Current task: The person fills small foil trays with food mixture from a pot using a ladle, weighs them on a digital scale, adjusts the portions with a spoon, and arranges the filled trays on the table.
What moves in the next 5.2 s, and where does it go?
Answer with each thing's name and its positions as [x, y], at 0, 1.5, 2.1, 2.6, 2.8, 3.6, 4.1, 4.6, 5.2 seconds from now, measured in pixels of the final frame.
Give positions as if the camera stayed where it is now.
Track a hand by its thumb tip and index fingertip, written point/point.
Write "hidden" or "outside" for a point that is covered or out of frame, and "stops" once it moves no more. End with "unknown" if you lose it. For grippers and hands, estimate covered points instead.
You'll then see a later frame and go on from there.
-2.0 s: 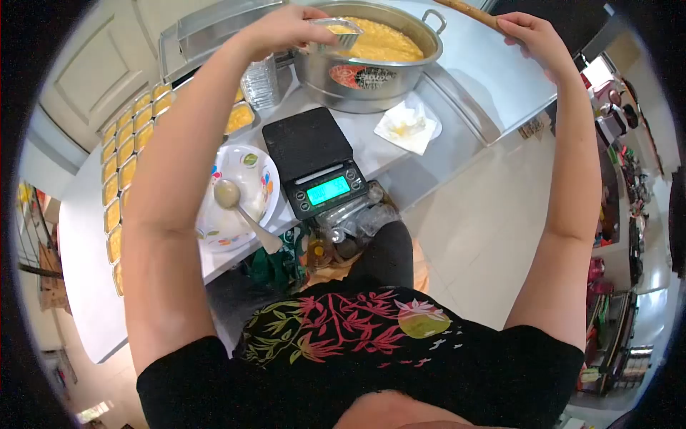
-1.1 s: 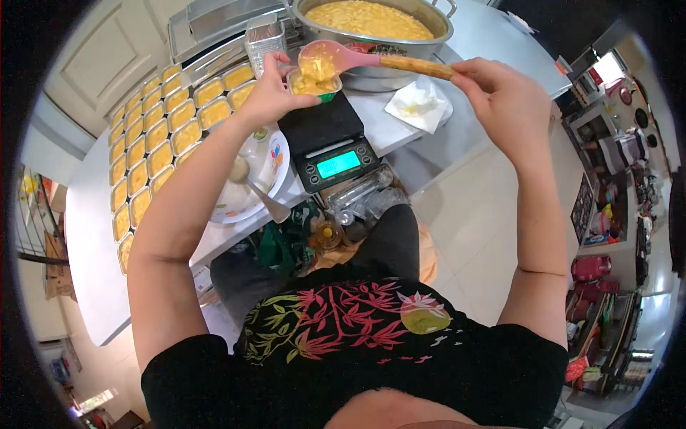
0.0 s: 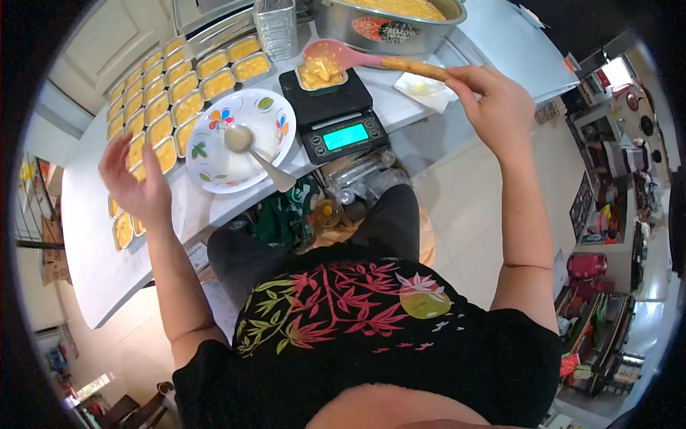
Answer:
pink ladle with wooden handle: [383, 62] [388, 70] [410, 25] [428, 4] outside stops
metal spoon: [258, 158] [258, 158] [258, 158] [258, 158] [258, 158] [288, 92] [352, 28] [354, 38] [345, 37]
left hand: [145, 142]/[120, 138] [165, 213]/[151, 211] [167, 211]/[157, 207] [167, 209]/[156, 201] stops
right hand: [452, 78]/[455, 74] [457, 86]/[458, 85] [480, 52]/[475, 59] [470, 17]/[473, 11] [409, 34]/[393, 3] [301, 67]/[307, 67] [352, 2]/outside [367, 7]/[365, 2] [351, 15]/[347, 9]

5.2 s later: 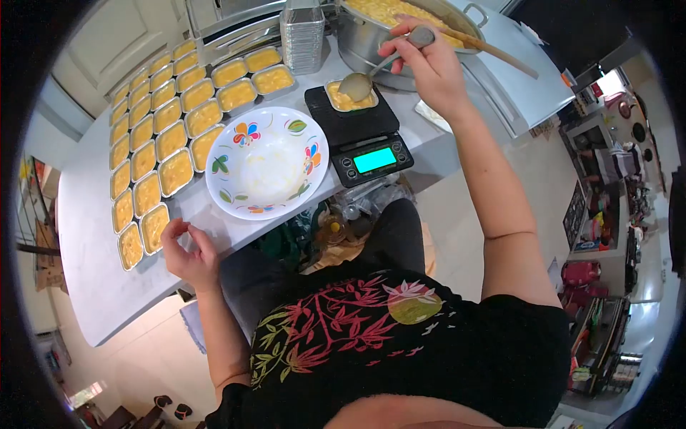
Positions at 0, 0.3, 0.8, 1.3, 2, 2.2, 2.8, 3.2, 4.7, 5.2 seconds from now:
metal spoon: [386, 62] [397, 69] [395, 70] [409, 75] [442, 30] [475, 18] [449, 16] [483, 19] [373, 55] [382, 54]
right hand: [400, 42]/[394, 35] [426, 46]/[428, 37] [422, 48]/[428, 39] [446, 60]/[455, 55] [489, 32]/[496, 30] [494, 9]/[502, 6] [474, 11]/[474, 9] [513, 21]/[521, 24] [383, 35]/[384, 29] [389, 43]/[388, 35]

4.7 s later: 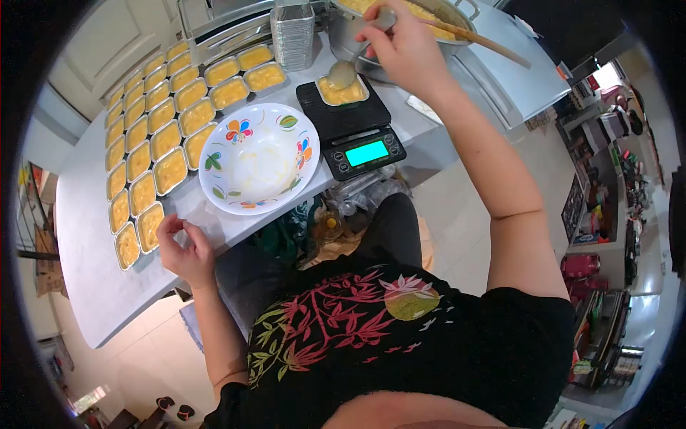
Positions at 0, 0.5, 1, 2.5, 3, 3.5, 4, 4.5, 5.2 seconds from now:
metal spoon: [361, 48] [370, 47] [363, 51] [392, 47] [394, 69] stops
right hand: [370, 28]/[371, 22] [375, 35]/[375, 27] [359, 35]/[353, 24] [418, 23]/[413, 18] [419, 56]/[424, 50] [407, 47]/[413, 41] [423, 49]/[431, 45] [416, 40]/[421, 34] [414, 42]/[420, 36]

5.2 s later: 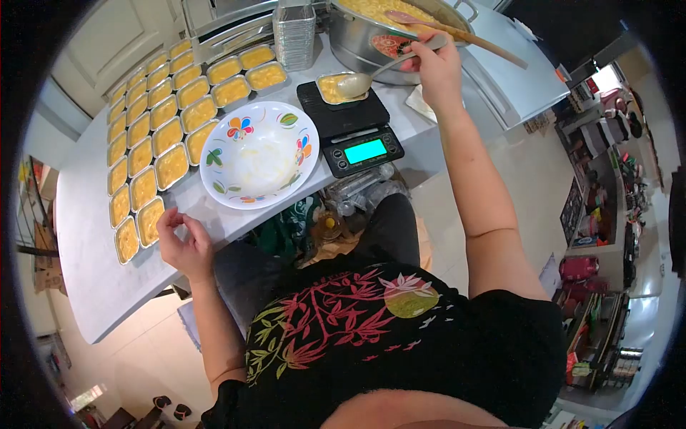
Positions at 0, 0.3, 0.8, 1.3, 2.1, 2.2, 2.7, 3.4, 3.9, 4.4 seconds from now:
metal spoon: [389, 65] [396, 61] [389, 64] [396, 68] [400, 60] [400, 58] [491, 13] [428, 9] [415, 21] [430, 14]
right hand: [412, 43]/[418, 37] [422, 40]/[428, 34] [405, 43]/[413, 37] [426, 50]/[434, 44] [438, 45]/[447, 41] [439, 44]/[448, 40] [493, 9]/[501, 8] [439, 11]/[434, 4] [425, 23]/[420, 16] [442, 17]/[437, 11]

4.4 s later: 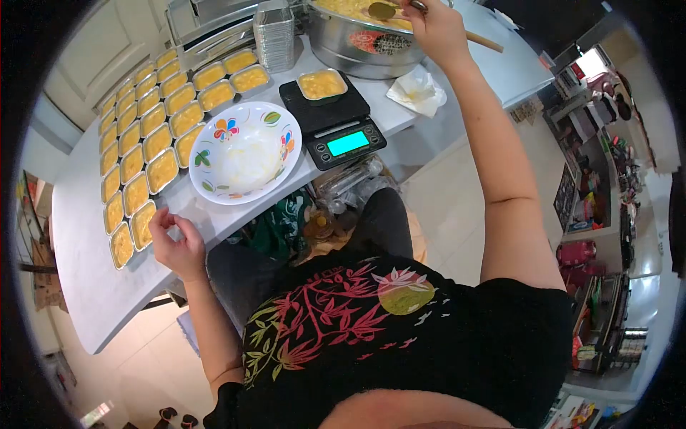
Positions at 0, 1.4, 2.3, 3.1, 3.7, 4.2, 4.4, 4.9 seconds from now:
small foil tray: [322, 85] [261, 68] [174, 200] stops
metal spoon: [400, 6] [409, 10] [405, 13] [406, 11] [416, 14] [414, 12] [420, 14] [420, 16]
right hand: [412, 7]/[407, 2] [424, 3]/[425, 0] [418, 2]/outside outside [431, 2]/outside [432, 2]/[436, 1] [442, 4]/[449, 5] [460, 7]/[472, 12]

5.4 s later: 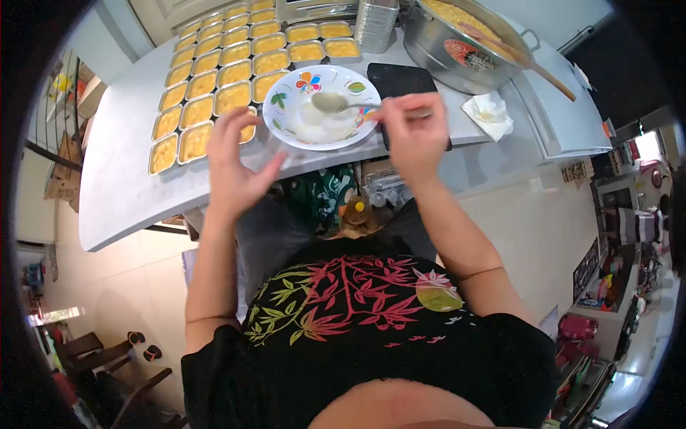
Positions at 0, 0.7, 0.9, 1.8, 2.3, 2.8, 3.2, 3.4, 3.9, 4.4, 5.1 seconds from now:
pink ladle with wooden handle: [519, 57] [519, 57] [519, 57] [519, 57] [519, 57] [523, 58] [529, 47] [532, 39] [522, 35] [512, 56] [517, 52]
metal spoon: [367, 106] [334, 130] stops
small foil tray: hidden outside outside [401, 11] [419, 82] [419, 82] [419, 82] [419, 82] [421, 59] [416, 24] outside
left hand: [277, 153]/[255, 119] [324, 150]/[309, 121] [325, 150]/[310, 122] [316, 155]/[297, 121] [300, 187]/[269, 169] [270, 96]/[255, 66] [386, 78]/[390, 39] [409, 100]/[417, 57] [412, 75]/[420, 45] [412, 39]/[409, 1] outside
right hand: [388, 102]/[403, 102] [394, 83]/[378, 69] [388, 1]/outside [390, 29]/outside [432, 96]/[440, 72] [536, 65]/[543, 64] [566, 46]/[567, 47] [553, 42]/[554, 45] [563, 46]/[562, 38] [528, 60]/[532, 60] [550, 70]/[552, 74]

